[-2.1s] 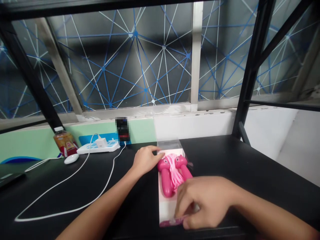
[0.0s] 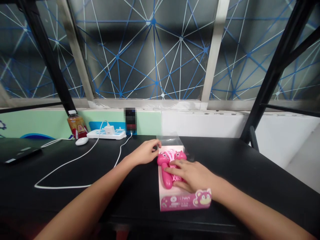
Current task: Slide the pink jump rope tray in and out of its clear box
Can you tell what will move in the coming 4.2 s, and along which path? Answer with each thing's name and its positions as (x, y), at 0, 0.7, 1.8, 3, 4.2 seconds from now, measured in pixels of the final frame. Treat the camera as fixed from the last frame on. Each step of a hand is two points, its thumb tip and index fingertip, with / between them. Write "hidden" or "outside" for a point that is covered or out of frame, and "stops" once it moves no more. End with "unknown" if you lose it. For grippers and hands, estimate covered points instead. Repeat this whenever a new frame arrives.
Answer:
pink jump rope on cardboard tray: (174, 173) (173, 165) (172, 154) (173, 146) (174, 148)
left hand: (158, 151)/(161, 149) (160, 154)/(168, 151) (160, 152)/(166, 152) (164, 154)/(165, 150) (165, 155)/(168, 151)
right hand: (175, 182)/(164, 169) (183, 171)/(171, 167) (177, 188)/(169, 173) (187, 162)/(181, 151) (186, 154)/(185, 152)

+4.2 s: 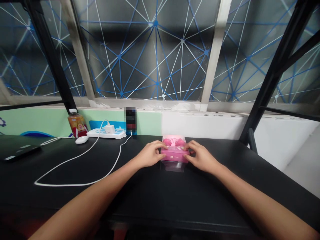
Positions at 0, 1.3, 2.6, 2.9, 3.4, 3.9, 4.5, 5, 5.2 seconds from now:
pink jump rope on cardboard tray: (174, 148) (174, 150) (173, 150) (174, 150) (173, 150) (174, 153) (176, 179) stops
clear plastic box: (174, 148) (174, 149) (173, 149) (174, 150) (173, 149) (175, 147) (173, 141) stops
left hand: (165, 154)/(168, 150) (162, 155)/(168, 151) (162, 154)/(168, 152) (159, 156)/(169, 152) (164, 153)/(169, 152) (165, 154)/(168, 151) (165, 143)/(166, 142) (168, 169)/(166, 162) (166, 163)/(166, 160)
right hand: (186, 154)/(184, 152) (185, 159)/(183, 157) (188, 157)/(180, 154) (189, 158)/(180, 154) (185, 160)/(180, 152) (181, 176)/(176, 172) (196, 226)/(179, 214) (181, 165)/(180, 159) (183, 160)/(182, 160)

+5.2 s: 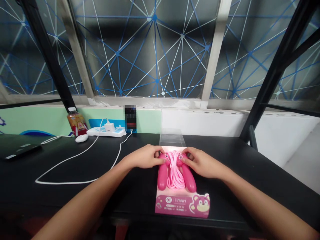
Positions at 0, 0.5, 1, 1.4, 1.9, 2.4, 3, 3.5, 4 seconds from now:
pink jump rope on cardboard tray: (177, 177) (176, 176) (173, 171) (172, 174) (172, 162) (172, 157) (173, 150) (173, 148) (174, 147)
clear plastic box: (172, 139) (172, 139) (172, 139) (170, 142) (171, 143) (173, 146) stops
left hand: (166, 162)/(165, 158) (166, 162)/(165, 156) (165, 153)/(164, 149) (158, 147)/(163, 142) (159, 149)/(165, 147) (161, 150)/(169, 147) (161, 147)/(168, 150) (163, 155)/(167, 148) (161, 155)/(166, 148)
right hand: (183, 158)/(182, 158) (182, 160)/(180, 155) (174, 182)/(163, 171) (173, 185)/(163, 173) (172, 166)/(168, 155) (170, 192)/(164, 181) (184, 162)/(179, 148) (186, 155)/(182, 149) (187, 156)/(186, 149)

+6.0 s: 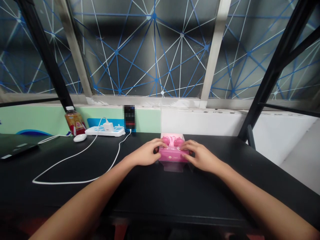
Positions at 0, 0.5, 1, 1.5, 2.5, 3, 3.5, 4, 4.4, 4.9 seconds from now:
pink jump rope on cardboard tray: (173, 147) (173, 151) (175, 165) (175, 169) (176, 170) (174, 169) (173, 169) (173, 164) (173, 159) (175, 153)
clear plastic box: (173, 147) (173, 146) (173, 142) (172, 139) (172, 139) (173, 140) (171, 141) (172, 142) (173, 143) (175, 144)
left hand: (160, 154)/(169, 149) (165, 151)/(168, 149) (167, 144)/(165, 143) (164, 141)/(165, 137) (165, 158)/(161, 153) (163, 147)/(164, 144) (157, 144)/(163, 143) (157, 145)/(164, 144) (162, 146)/(167, 142) (163, 147)/(170, 146)
right hand: (185, 155)/(179, 151) (184, 174)/(176, 151) (188, 202)/(179, 204) (184, 173)/(179, 176) (182, 155)/(180, 151) (173, 189)/(163, 173) (174, 180)/(164, 173) (174, 174)/(165, 167) (171, 176)/(166, 165) (172, 179)/(166, 172)

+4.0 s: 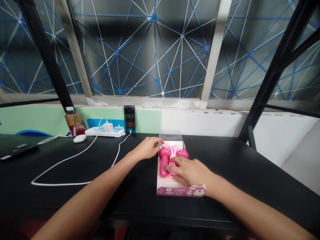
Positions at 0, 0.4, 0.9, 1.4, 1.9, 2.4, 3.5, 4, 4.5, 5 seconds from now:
pink jump rope on cardboard tray: (174, 166) (173, 161) (175, 154) (173, 153) (173, 153) (171, 150) (174, 149) stops
left hand: (157, 146)/(164, 145) (162, 148)/(168, 143) (163, 148)/(170, 147) (163, 152)/(169, 148) (165, 157)/(170, 144) (162, 154)/(170, 148) (165, 154)/(168, 147) stops
right hand: (174, 176)/(165, 169) (171, 178)/(166, 167) (173, 182)/(166, 174) (181, 180)/(171, 174) (179, 184)/(173, 173) (183, 163)/(178, 156) (187, 158)/(184, 152) (187, 160)/(184, 153) (193, 161)/(184, 150) (186, 159)/(184, 152)

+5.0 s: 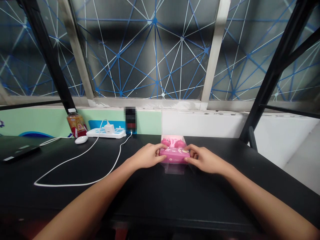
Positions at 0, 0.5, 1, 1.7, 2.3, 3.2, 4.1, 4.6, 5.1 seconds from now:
left hand: (165, 157)/(167, 149) (162, 157)/(168, 149) (165, 155)/(167, 149) (163, 156)/(167, 150) (162, 158)/(167, 148) (167, 156)/(170, 149) (151, 135)/(154, 130) (134, 119)/(131, 109) (165, 141)/(164, 140)

